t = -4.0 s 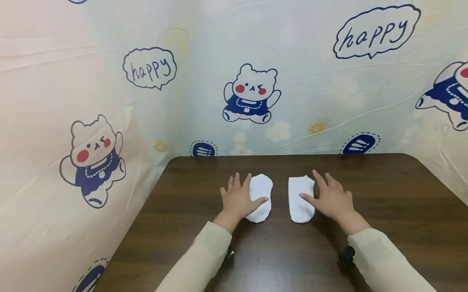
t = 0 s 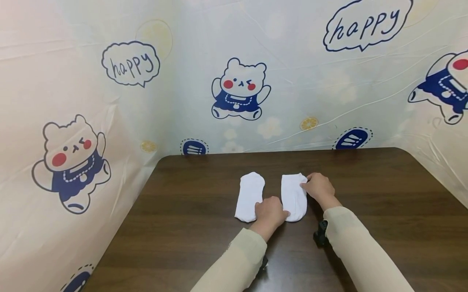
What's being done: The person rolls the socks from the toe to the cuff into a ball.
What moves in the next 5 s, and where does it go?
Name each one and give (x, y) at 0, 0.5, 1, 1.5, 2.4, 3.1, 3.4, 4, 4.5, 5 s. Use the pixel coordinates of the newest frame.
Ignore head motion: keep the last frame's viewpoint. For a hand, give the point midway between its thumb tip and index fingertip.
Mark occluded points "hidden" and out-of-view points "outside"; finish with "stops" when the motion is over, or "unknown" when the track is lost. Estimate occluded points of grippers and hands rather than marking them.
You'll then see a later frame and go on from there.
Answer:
white ankle sock: (294, 197) (294, 197) (294, 194) (291, 190) (276, 185) (261, 186) (256, 186) (248, 191) (248, 193) (249, 195)
left hand: (278, 213) (279, 215) (278, 211) (274, 207) (260, 204) (244, 205) (240, 205) (233, 208) (232, 211) (232, 214)
right hand: (298, 184) (299, 182) (299, 175) (296, 171) (282, 164) (266, 165) (261, 165) (253, 170) (253, 175) (254, 179)

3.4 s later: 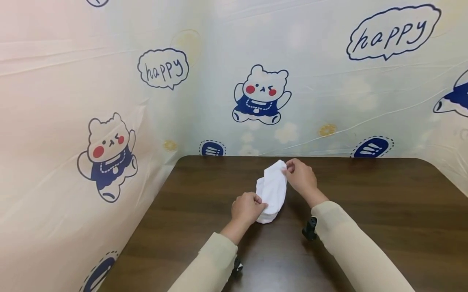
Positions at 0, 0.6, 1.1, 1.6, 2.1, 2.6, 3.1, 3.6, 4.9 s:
white ankle sock: (274, 188) (266, 192) (266, 194) (266, 196) (266, 196) (266, 196) (267, 197) stops
left hand: (258, 206) (250, 208) (250, 211) (250, 214) (249, 212) (256, 214) (255, 218) (252, 218) (257, 223)
right hand: (279, 168) (271, 173) (271, 177) (271, 181) (271, 182) (272, 182) (273, 180) (273, 183) (268, 217)

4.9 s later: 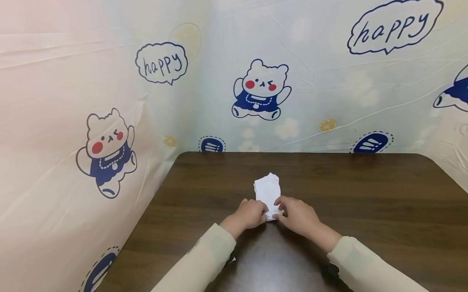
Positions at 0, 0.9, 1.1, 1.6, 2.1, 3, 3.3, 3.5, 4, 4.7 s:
white ankle sock: (268, 195) (271, 197) (272, 200) (273, 201) (273, 199) (273, 200) (273, 200) stops
white ankle sock: (268, 198) (271, 199) (272, 201) (273, 202) (273, 201) (273, 202) (273, 202) stops

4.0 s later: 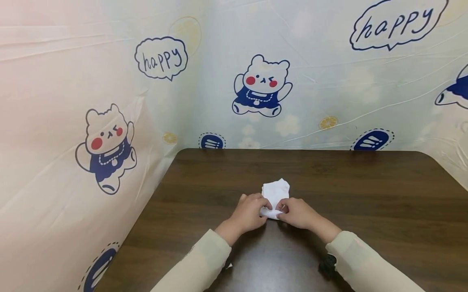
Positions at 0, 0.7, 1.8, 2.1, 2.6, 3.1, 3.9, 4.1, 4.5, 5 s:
right hand: (272, 215) (273, 208) (275, 213) (276, 213) (275, 209) (274, 207) (277, 210) (277, 210) (278, 211) (278, 207)

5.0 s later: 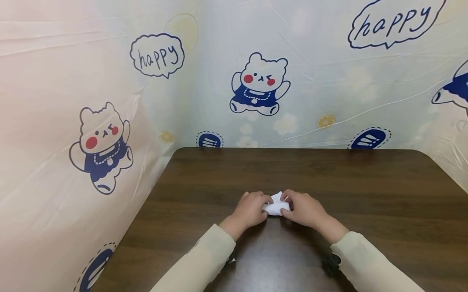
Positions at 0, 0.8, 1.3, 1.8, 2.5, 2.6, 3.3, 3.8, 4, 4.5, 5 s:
white ankle sock: (277, 206) (278, 206) (277, 207) (278, 209) (279, 210) (278, 210) (278, 211) (278, 209) (278, 204) (288, 186) (287, 181)
white ankle sock: (277, 206) (278, 206) (277, 207) (278, 209) (279, 210) (278, 210) (278, 211) (278, 209) (278, 204) (288, 186) (287, 181)
left hand: (262, 208) (263, 205) (265, 203) (266, 208) (264, 208) (264, 208) (263, 208) (264, 206) (265, 200) (261, 191) (267, 179)
right hand: (276, 206) (274, 206) (277, 207) (277, 208) (275, 206) (275, 205) (273, 213) (274, 211) (276, 205) (286, 189) (285, 184)

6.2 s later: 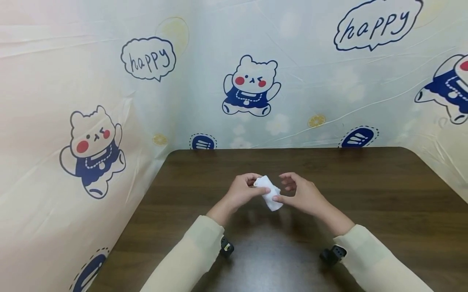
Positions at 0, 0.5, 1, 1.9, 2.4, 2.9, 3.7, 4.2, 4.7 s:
white ankle sock: (268, 192) (271, 201) (275, 192) (273, 183) (272, 184) (269, 185) (269, 193) stops
white ankle sock: (268, 192) (271, 201) (275, 192) (273, 183) (272, 184) (269, 185) (269, 193) stops
left hand: (261, 186) (264, 196) (266, 184) (268, 179) (266, 180) (260, 180) (261, 188) (263, 185) (264, 190)
right hand: (271, 188) (267, 202) (269, 199) (276, 189) (274, 189) (270, 195) (268, 190) stops

